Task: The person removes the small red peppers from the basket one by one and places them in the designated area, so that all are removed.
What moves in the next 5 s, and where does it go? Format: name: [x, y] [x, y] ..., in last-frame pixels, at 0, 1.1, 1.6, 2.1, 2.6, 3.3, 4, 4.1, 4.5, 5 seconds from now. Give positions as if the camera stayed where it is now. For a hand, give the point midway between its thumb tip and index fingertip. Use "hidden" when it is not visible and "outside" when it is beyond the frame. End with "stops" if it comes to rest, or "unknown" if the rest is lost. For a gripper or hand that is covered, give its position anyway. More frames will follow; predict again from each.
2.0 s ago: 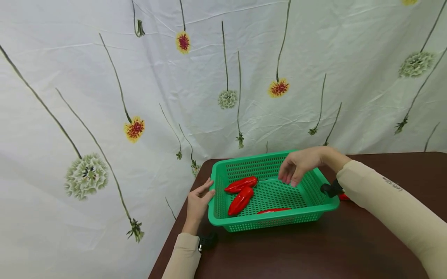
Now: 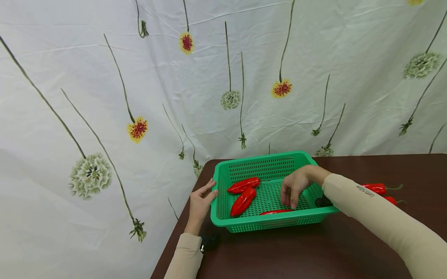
red chili pepper: [277, 212] [277, 212] [278, 212] [279, 211] [280, 212] [279, 210] [273, 205] [272, 205] [270, 200] [270, 194]
right hand: [279, 206] [284, 212] [285, 213] [284, 212] [284, 212] [283, 209] [277, 201] [276, 200] [274, 195] [275, 189]

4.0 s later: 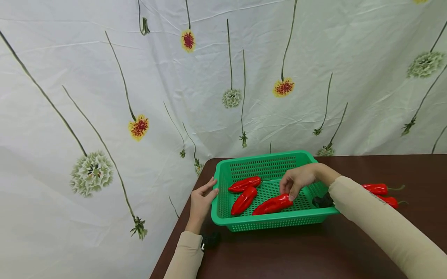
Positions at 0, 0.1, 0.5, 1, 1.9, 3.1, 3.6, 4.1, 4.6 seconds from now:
red chili pepper: [274, 205] [273, 204] [271, 199] [271, 193] [276, 187] [298, 184] [310, 187] [322, 191] [328, 195]
right hand: [278, 200] [277, 199] [275, 194] [276, 189] [282, 183] [308, 181] [320, 184] [330, 187] [337, 192]

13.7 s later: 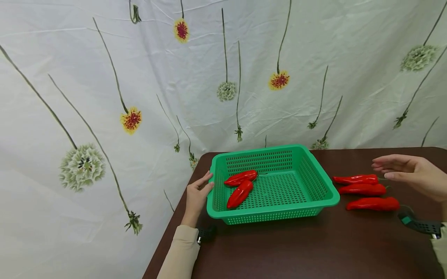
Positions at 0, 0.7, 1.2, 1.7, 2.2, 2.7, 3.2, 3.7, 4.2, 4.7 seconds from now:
right hand: [367, 168] [334, 171] [299, 170] [278, 165] [261, 163] [253, 169] [246, 173] [240, 178] [237, 179] [239, 182]

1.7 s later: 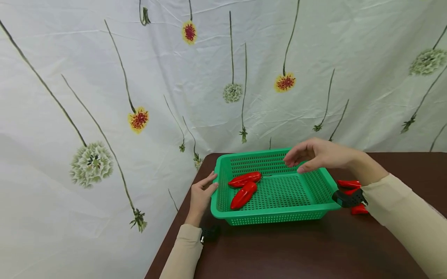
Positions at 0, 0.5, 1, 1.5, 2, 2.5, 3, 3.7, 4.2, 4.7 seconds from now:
right hand: [282, 167] [265, 164] [257, 170] [250, 174] [244, 179] [241, 180] [242, 183] [245, 187] [246, 190] [247, 192]

